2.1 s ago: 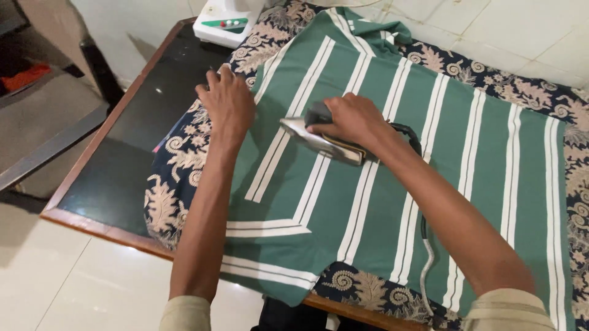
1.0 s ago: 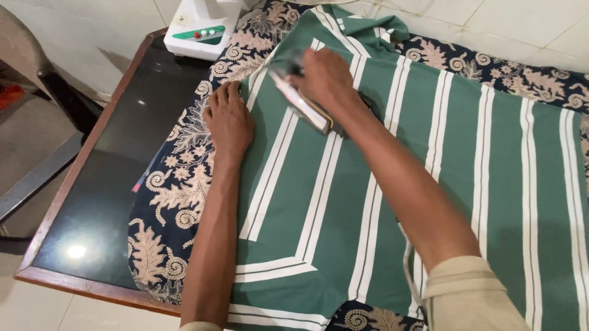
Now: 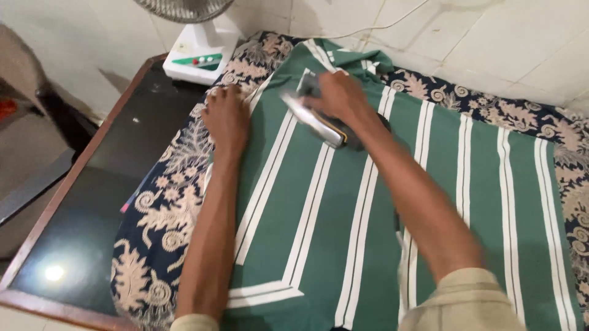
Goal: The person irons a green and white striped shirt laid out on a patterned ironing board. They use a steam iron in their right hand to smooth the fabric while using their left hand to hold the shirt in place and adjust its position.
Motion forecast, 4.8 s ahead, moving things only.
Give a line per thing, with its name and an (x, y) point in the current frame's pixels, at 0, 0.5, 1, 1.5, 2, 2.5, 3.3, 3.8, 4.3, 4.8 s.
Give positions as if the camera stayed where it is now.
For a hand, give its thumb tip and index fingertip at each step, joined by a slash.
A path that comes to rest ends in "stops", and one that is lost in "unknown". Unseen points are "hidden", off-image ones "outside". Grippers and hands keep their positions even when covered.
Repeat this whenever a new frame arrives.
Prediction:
grey and silver iron: (320, 118) (318, 103) (320, 94) (316, 86) (317, 94) (313, 102) (326, 105) (341, 115) (363, 147) (389, 147)
green and white striped shirt: (377, 211) (377, 211) (377, 211) (377, 211) (376, 207) (375, 209) (371, 210) (368, 208) (366, 200) (366, 200)
left hand: (245, 102)/(239, 92) (240, 97)/(237, 98) (241, 99)/(237, 99) (244, 97)/(240, 99) (245, 98)/(245, 95) (246, 98)/(243, 95) (241, 99)/(242, 97) (241, 95)/(240, 91) (245, 99)/(242, 95) (262, 97)/(265, 95)
right hand: (304, 104)/(322, 101) (301, 89)/(326, 85) (307, 78)/(327, 74) (299, 65)/(324, 67) (301, 79)/(326, 75) (293, 88)/(319, 84) (307, 89)/(335, 86) (326, 101)/(349, 99) (342, 140)/(373, 129) (374, 135)/(394, 123)

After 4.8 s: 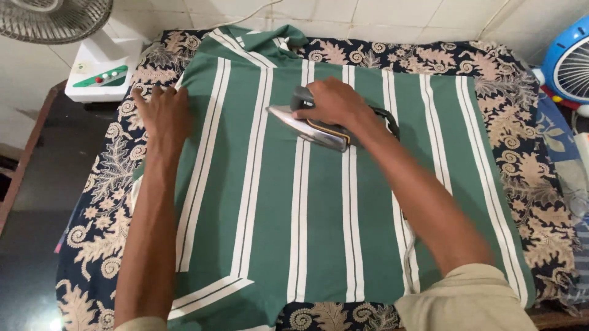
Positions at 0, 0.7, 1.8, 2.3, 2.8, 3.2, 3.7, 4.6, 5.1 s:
grey and silver iron: (313, 124) (289, 99) (327, 100) (326, 95) (329, 106) (330, 102) (323, 93) (381, 123) (387, 182)
left hand: (180, 102)/(183, 100) (234, 68)/(241, 54) (268, 75)/(270, 66) (271, 87)/(277, 66) (265, 85)/(268, 70) (253, 76)/(252, 67) (245, 81)/(245, 61) (266, 89)/(260, 88) (293, 140)/(289, 119)
right hand: (294, 116)/(312, 100) (273, 92)/(290, 84) (312, 89)/(332, 85) (315, 80)/(319, 71) (315, 95)/(338, 87) (315, 93)/(338, 85) (307, 76)/(330, 69) (365, 104)/(387, 110) (371, 181)/(390, 164)

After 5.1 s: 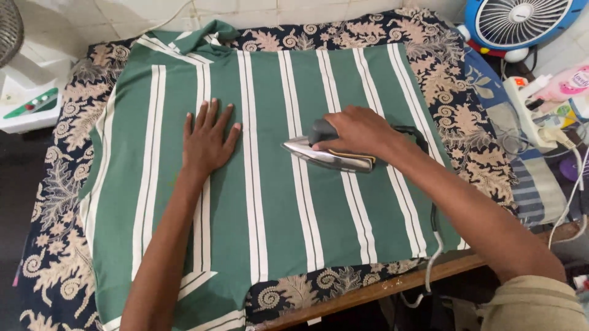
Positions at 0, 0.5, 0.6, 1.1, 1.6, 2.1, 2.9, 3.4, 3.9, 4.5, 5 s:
grey and silver iron: (331, 150) (315, 112) (313, 129) (303, 133) (288, 144) (249, 116) (203, 101) (192, 91) (205, 97) (203, 88) (216, 91)
green and white striped shirt: (262, 165) (262, 165) (262, 165) (262, 165) (262, 165) (262, 165) (253, 162) (217, 155) (173, 161) stops
left hand: (239, 127)/(232, 108) (240, 129)/(233, 108) (240, 129)/(233, 109) (230, 124)/(225, 105) (221, 124)/(215, 105) (170, 119)/(146, 98) (125, 67)/(116, 70) (130, 68)/(122, 61) (140, 71)/(136, 58) (145, 73)/(144, 66) (140, 74)/(141, 64)
right hand: (315, 152)/(333, 132) (289, 107)/(314, 92) (291, 129)/(314, 111) (284, 131)/(303, 107) (265, 144)/(289, 128) (221, 118)/(242, 97) (185, 95)/(205, 80) (162, 79)/(184, 60) (176, 93)/(203, 78) (172, 82)/(204, 66) (186, 90)/(216, 68)

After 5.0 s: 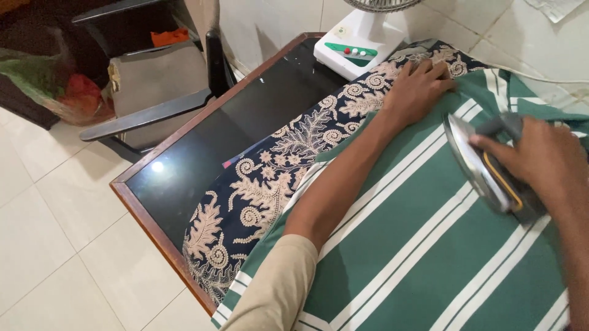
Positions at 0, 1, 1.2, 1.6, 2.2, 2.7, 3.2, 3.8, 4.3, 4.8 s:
grey and silver iron: (495, 168) (493, 164) (493, 155) (490, 154) (495, 157) (495, 186) (490, 181) (502, 201) (537, 217) outside
left hand: (444, 89)/(455, 82) (447, 96)/(458, 83) (449, 94)/(455, 83) (448, 94)/(451, 84) (450, 94)/(455, 81) (442, 89)/(453, 81) (457, 94)/(467, 91) (449, 91)/(468, 81) (460, 91)/(468, 79) (501, 163)/(523, 136)
right hand: (469, 141)/(523, 150) (477, 133)/(530, 144) (477, 125)/(526, 143) (476, 126)/(528, 128) (471, 132)/(519, 141) (477, 167)/(524, 168) (472, 171)/(504, 169) (490, 187)/(502, 179) (531, 201)/(551, 198) outside

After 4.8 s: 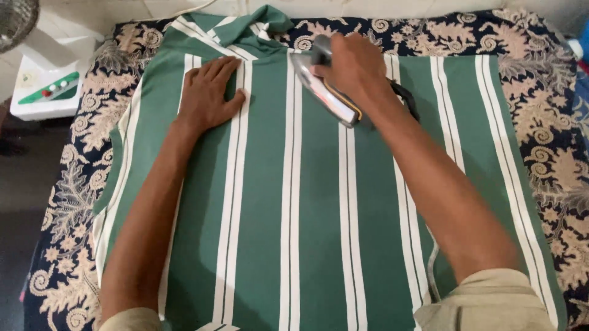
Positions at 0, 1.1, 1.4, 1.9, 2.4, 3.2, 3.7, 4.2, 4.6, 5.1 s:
grey and silver iron: (328, 88) (342, 87) (364, 97) (376, 84) (402, 159) (426, 197) (437, 181) (425, 100) (421, 111) (414, 124)
left hand: (242, 91)/(240, 59) (279, 67)/(284, 44) (282, 68)/(285, 45) (298, 84)/(295, 59) (336, 131)/(317, 102) (348, 161)/(330, 132) (331, 125)/(328, 106) (334, 121)/(327, 81) (337, 116)/(326, 82) (333, 115)/(324, 85)
right hand: (313, 72)/(333, 58) (331, 74)/(341, 63) (350, 83)/(362, 74) (362, 59)/(389, 59) (391, 139)/(404, 136) (426, 183)/(434, 153) (425, 168)/(439, 147) (427, 74)/(449, 69) (405, 93)/(435, 89) (386, 113)/(417, 102)

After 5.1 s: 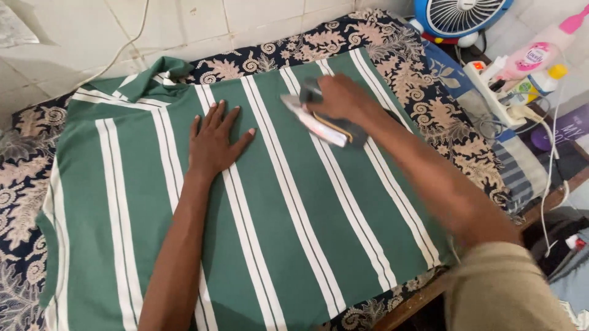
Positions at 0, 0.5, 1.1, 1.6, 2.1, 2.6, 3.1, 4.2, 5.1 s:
grey and silver iron: (320, 118) (342, 92) (361, 108) (362, 102) (370, 84) (384, 86) (388, 97) (400, 120) (388, 189)
left hand: (254, 131)/(239, 109) (253, 131)/(239, 108) (250, 132)/(238, 108) (253, 130)/(239, 110) (254, 131)/(242, 110) (253, 133)/(240, 109) (253, 133)/(240, 109) (249, 131)/(237, 110) (313, 205)/(298, 172)
right hand: (295, 116)/(316, 100) (329, 75)/(336, 69) (351, 91)/(352, 84) (346, 96)/(367, 88) (349, 71)/(376, 65) (374, 69)/(379, 61) (375, 81)/(395, 79) (395, 105)/(394, 96) (372, 198)/(392, 170)

